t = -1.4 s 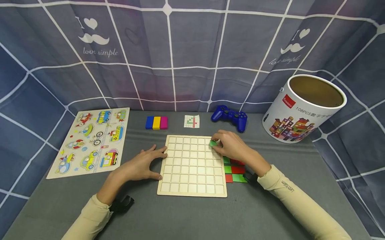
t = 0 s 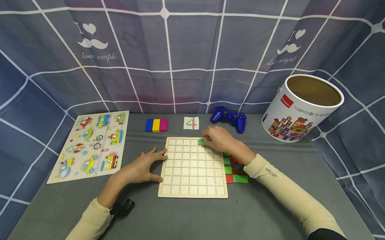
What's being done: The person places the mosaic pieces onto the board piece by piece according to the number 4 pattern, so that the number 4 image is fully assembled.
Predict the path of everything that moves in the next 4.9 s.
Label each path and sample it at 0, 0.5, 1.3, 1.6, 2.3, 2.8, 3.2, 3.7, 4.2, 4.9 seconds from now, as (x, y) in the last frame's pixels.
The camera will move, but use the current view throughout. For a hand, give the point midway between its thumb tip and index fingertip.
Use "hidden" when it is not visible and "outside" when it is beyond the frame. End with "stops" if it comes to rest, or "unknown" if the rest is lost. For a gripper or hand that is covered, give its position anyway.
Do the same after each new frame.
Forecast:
green square mosaic tile: (226, 146) (226, 146) (225, 144) (225, 142) (205, 143) (194, 148) stops
right hand: (201, 143) (219, 142) (221, 145) (223, 145) (203, 144) (195, 151) (191, 153) (201, 146) (221, 150) (225, 155)

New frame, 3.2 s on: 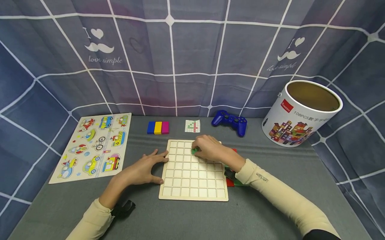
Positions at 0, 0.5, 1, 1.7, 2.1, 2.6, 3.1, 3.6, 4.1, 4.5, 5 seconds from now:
green square mosaic tile: (227, 156) (227, 156) (227, 156) (227, 155) (221, 151) (204, 153) (190, 158) (187, 157) stops
right hand: (192, 155) (203, 149) (222, 153) (225, 158) (218, 154) (201, 156) (190, 161) (186, 162) (187, 158) (205, 155) (222, 165)

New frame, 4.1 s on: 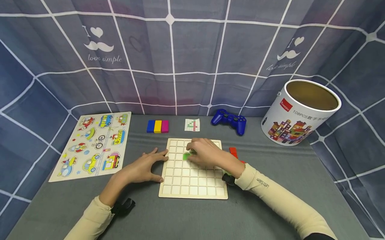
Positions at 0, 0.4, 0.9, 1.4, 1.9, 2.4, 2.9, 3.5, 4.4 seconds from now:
green square mosaic tile: (228, 172) (228, 172) (228, 172) (228, 171) (228, 171) (220, 167) (203, 166) (187, 164) (178, 163)
right hand: (187, 156) (205, 154) (221, 163) (225, 174) (225, 174) (217, 171) (201, 169) (185, 167) (176, 168)

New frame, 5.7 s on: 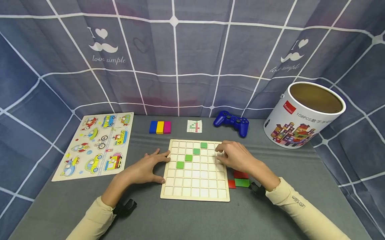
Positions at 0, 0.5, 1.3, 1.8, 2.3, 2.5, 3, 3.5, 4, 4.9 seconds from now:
green square mosaic tile: (229, 164) (229, 164) (229, 164) (229, 164) (229, 164) (229, 164) (229, 164) (229, 164) (209, 164) (180, 171)
right hand: (216, 156) (233, 157) (241, 166) (244, 169) (245, 173) (244, 172) (232, 169) (226, 166) (207, 166) (176, 176)

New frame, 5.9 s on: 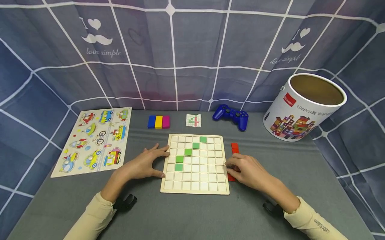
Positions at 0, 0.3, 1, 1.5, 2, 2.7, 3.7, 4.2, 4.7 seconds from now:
green square mosaic tile: (245, 176) (245, 176) (246, 178) (248, 179) (242, 176) (214, 173) (188, 167) stops
right hand: (225, 171) (241, 179) (244, 183) (247, 183) (241, 179) (211, 176) (186, 170) (185, 171) (193, 164)

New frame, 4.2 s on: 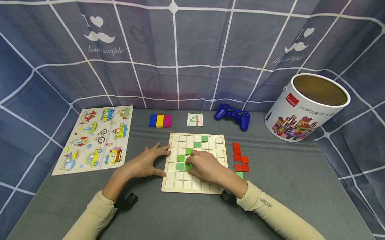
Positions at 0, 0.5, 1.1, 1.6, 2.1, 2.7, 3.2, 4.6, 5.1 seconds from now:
green square mosaic tile: (239, 175) hidden hidden (239, 176) (241, 178) (234, 171) (211, 168) (197, 167) (197, 167)
right hand: (186, 171) (195, 163) (229, 168) (237, 178) (239, 182) (232, 175) (210, 172) (203, 161) (230, 144)

